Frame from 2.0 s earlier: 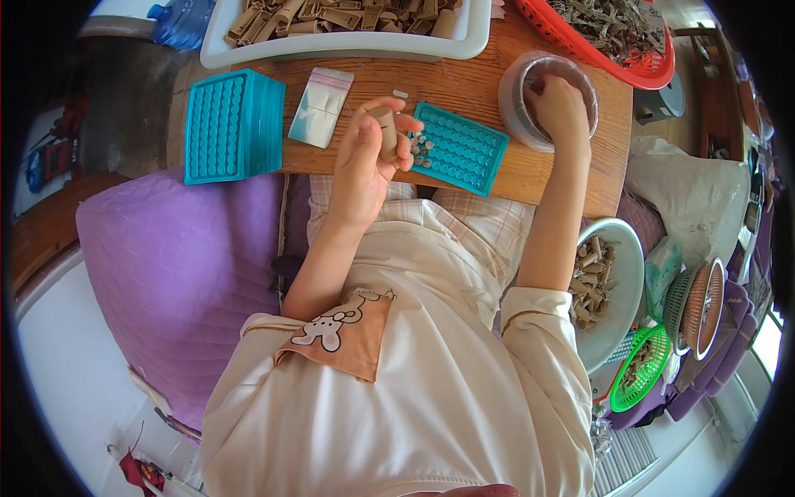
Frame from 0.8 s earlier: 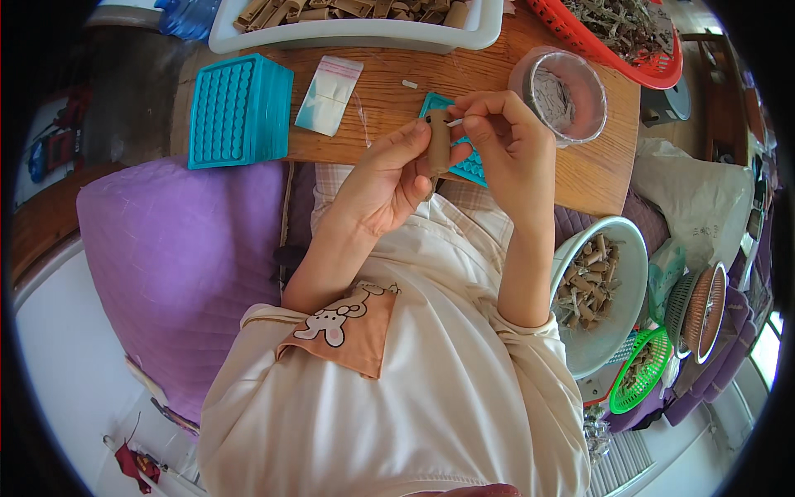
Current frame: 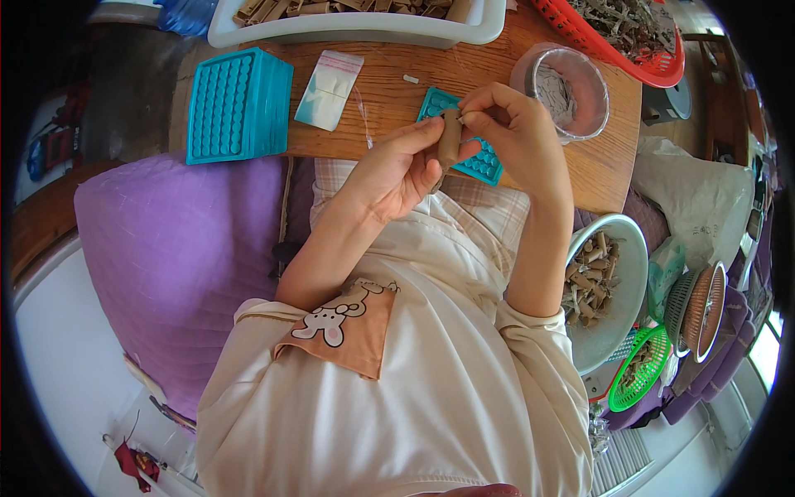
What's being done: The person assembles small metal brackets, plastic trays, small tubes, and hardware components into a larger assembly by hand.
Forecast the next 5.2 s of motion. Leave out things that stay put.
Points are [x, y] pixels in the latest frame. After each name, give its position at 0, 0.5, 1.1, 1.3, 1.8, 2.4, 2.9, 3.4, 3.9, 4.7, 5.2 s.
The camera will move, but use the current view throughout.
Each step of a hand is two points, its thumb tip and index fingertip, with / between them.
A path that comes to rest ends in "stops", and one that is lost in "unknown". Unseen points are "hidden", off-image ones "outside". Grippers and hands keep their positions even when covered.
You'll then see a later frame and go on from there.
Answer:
tan cork-shaped plastic tube: [450, 138] [467, 128] [479, 128] [478, 128] [471, 139] [584, 197] hidden hidden hidden hidden hidden
small white plastic tab: [462, 118] [478, 110] [494, 113] [492, 110] hidden hidden hidden hidden hidden hidden hidden
tan plastic half-shell casing: hidden hidden hidden hidden hidden hidden hidden hidden [434, 14] [425, 141] [462, 155]
left hand: [432, 114]/[459, 120] [447, 105]/[476, 114] [463, 101]/[490, 114] [464, 103]/[486, 116] [475, 151]/[479, 111] [478, 183]/[486, 180] outside outside [444, 25]/outside [430, 145]/[436, 125] [465, 166]/[471, 146]
right hand: [471, 114]/[470, 108] [487, 106]/[484, 100] [504, 109]/[502, 104] [500, 110]/[501, 105] [527, 132]/[490, 146] [608, 207]/[596, 185] [686, 291]/[693, 289] [647, 31]/[644, 25] outside unknown

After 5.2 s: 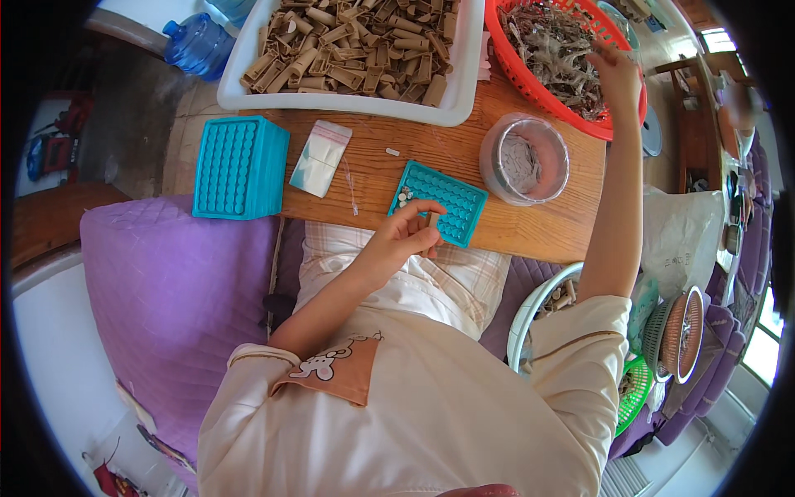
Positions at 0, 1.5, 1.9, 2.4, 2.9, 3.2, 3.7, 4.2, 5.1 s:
tan plastic half-shell casing: [432, 224] [417, 229] [416, 226] [394, 210] [393, 211] [405, 234] [374, 221] [391, 221] [389, 228]
LED module with bundled wire: hidden hidden [649, 51] [575, 160] [437, 224] [425, 236] [377, 230] [397, 226] [389, 224]
left hand: [434, 234]/[441, 214] [425, 233]/[430, 216] [422, 232]/[427, 213] [411, 222]/[410, 189] [402, 231]/[391, 175] [422, 273]/[402, 200] [388, 258]/[383, 195] [383, 226]/[400, 188] [377, 240]/[382, 192]
right hand: [615, 48]/[619, 42] [605, 79]/[615, 73] [659, 43]/[649, 34] [582, 172]/[570, 112] [438, 233]/[451, 223] [427, 246]/[438, 239] [408, 262]/[394, 238] [419, 245]/[409, 231] [427, 247]/[437, 224]

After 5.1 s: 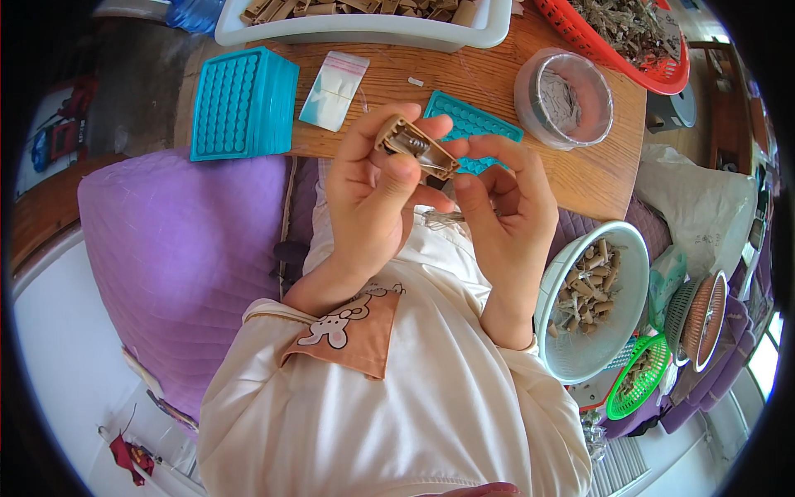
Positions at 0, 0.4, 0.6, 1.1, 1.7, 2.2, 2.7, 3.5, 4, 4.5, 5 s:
tan plastic half-shell casing: [416, 148] [417, 140] [427, 146] [385, 118] [402, 144] [390, 149] [400, 151] [395, 154] [402, 151] [420, 152] [428, 175]
LED module with bundled wire: [416, 147] [416, 138] [432, 152] [383, 114] [400, 131] [389, 139] [397, 137] [396, 143] [402, 142] [419, 148] [413, 148]
silver button battery: hidden hidden hidden hidden [409, 129] [391, 142] [394, 145] [397, 149] hidden hidden hidden
left hand: [401, 161]/[408, 106] [397, 135]/[419, 104] [430, 158]/[433, 119] [381, 112]/[380, 86] [404, 139]/[412, 117] [390, 141]/[403, 128] [402, 144]/[413, 129] [395, 144]/[410, 134] [402, 148]/[416, 132] [421, 158]/[430, 134] [429, 186]/[440, 172]
right hand: [461, 180]/[475, 151] [461, 163]/[472, 117] [443, 154]/[450, 117] [451, 134]/[456, 120] [418, 147]/[416, 134] [449, 129]/[447, 121] [423, 151]/[413, 134] [441, 122]/[442, 117] [439, 141]/[444, 133] [435, 155]/[441, 147] [439, 170]/[437, 127]

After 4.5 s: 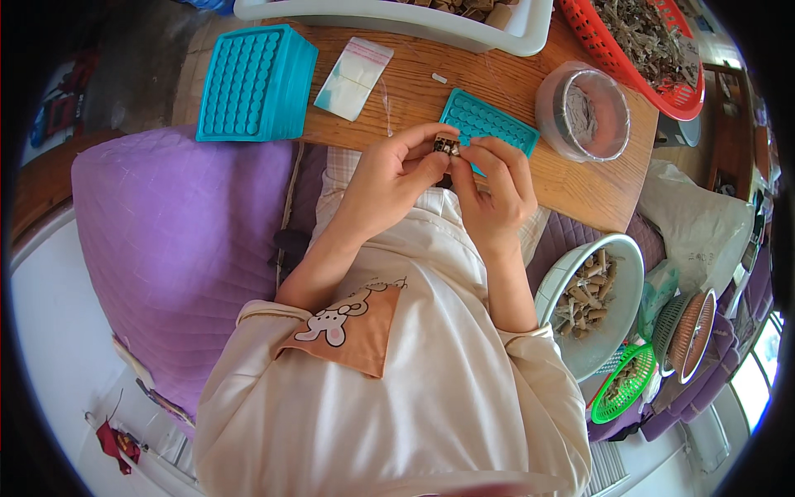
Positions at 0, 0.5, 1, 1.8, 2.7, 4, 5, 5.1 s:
tan plastic half-shell casing: [445, 152] [450, 175] [430, 156] [412, 116] [456, 125] [444, 125] [457, 145] [455, 146]
LED module with bundled wire: [445, 147] [439, 146] [433, 146] [411, 107] hidden hidden hidden hidden
silver button battery: [453, 148] [444, 147] [435, 146] [411, 100] hidden hidden hidden hidden
tan plastic half-shell cover: hidden hidden hidden hidden [474, 128] [453, 128] [466, 145] [464, 146]
left hand: [447, 157]/[456, 134] [450, 186]/[462, 173] [431, 152]/[449, 131] [388, 105]/[406, 80] [467, 147]/[465, 98] [437, 104]/[469, 107] [442, 123]/[471, 118] [441, 123]/[470, 120]
right hand: [461, 156]/[470, 149] [464, 172]/[467, 128] outside outside [462, 160]/[488, 131] [570, 98]/[569, 87] [591, 104]/[590, 95] [598, 104]/[598, 97]

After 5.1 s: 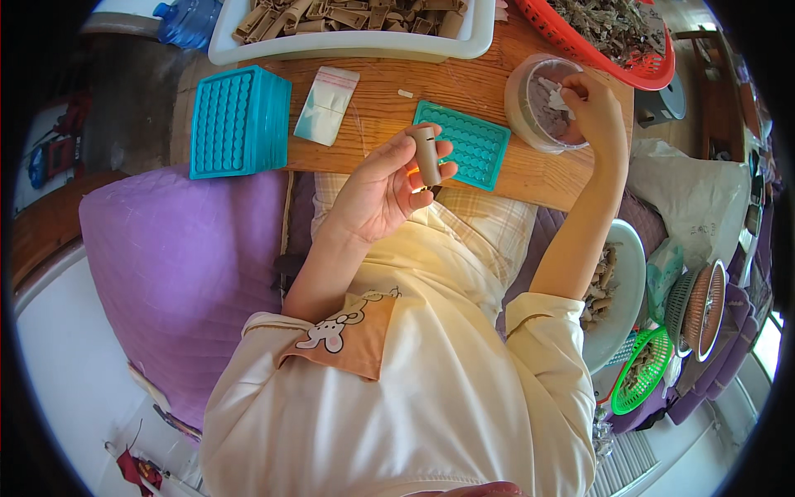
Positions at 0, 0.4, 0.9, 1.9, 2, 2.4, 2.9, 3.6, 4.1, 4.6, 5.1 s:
tan plastic half-shell casing: [422, 157] [424, 159] [431, 161] [440, 164] [438, 166] [433, 174] [435, 179] [434, 158] [466, 170] hidden hidden
tan plastic half-shell cover: [431, 155] [433, 158] [438, 161] [448, 164] [447, 166] [441, 175] [443, 180] [443, 160] [476, 170] hidden hidden
small white plastic tab: [558, 98] [570, 98] [573, 101] [505, 128] [493, 133] [452, 153] [452, 160] [454, 145] [482, 154] hidden hidden
left hand: [404, 137]/[435, 129] [409, 139]/[437, 132] [415, 141]/[442, 136] [419, 141]/[449, 142] [418, 141]/[450, 143] [418, 151]/[444, 151] [429, 160]/[446, 157] [420, 130]/[446, 138] [481, 193]/[469, 151] [436, 55]/[425, 25] [424, 27]/[410, 9]
right hand: [568, 93]/[567, 87] [583, 97]/[578, 94] [591, 102]/[587, 95] [563, 118]/[561, 102] [519, 136]/[515, 114] [465, 161]/[470, 138] [462, 166]/[467, 153] [463, 144]/[465, 137] [471, 185]/[487, 155] [628, 273]/[641, 255] [637, 92]/[641, 79]

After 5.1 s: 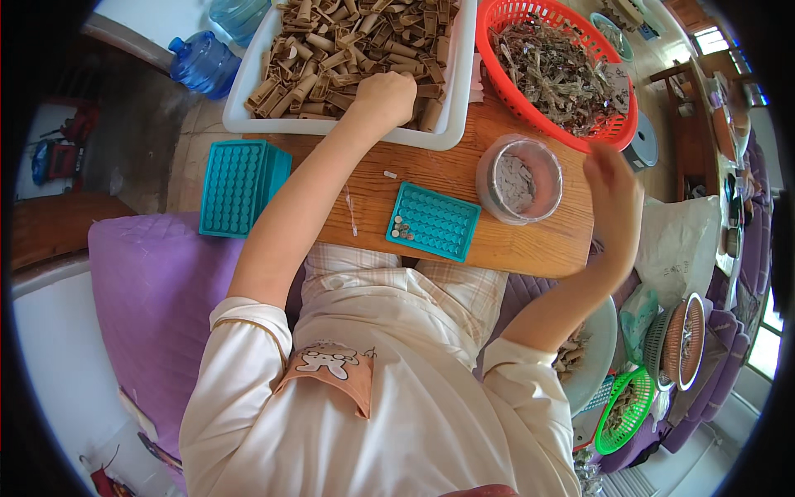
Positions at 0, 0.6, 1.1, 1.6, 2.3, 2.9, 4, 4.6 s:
tan plastic half-shell casing: hidden [411, 64] [401, 47] [451, 124] [382, 273] [383, 276] [391, 268] [387, 255]
LED module with bundled wire: hidden hidden [627, 35] [558, 88] [416, 276] [415, 280] [391, 270] [385, 251]
LED module with bundled wire: hidden hidden hidden [518, 125] [427, 192] stops
left hand: [402, 109]/[391, 92] [408, 71]/[407, 62] [404, 55]/[401, 39] [465, 138]/[466, 109] [414, 283]/[414, 266] [380, 265]/[406, 259] [393, 277]/[402, 246] [368, 250]/[379, 224]
right hand: [585, 157]/[590, 143] [533, 52]/[534, 46] [645, 35]/[630, 28] [563, 96]/[559, 86] [425, 282]/[425, 271] [420, 292]/[429, 281] [409, 288]/[408, 281] [402, 281]/[413, 250]

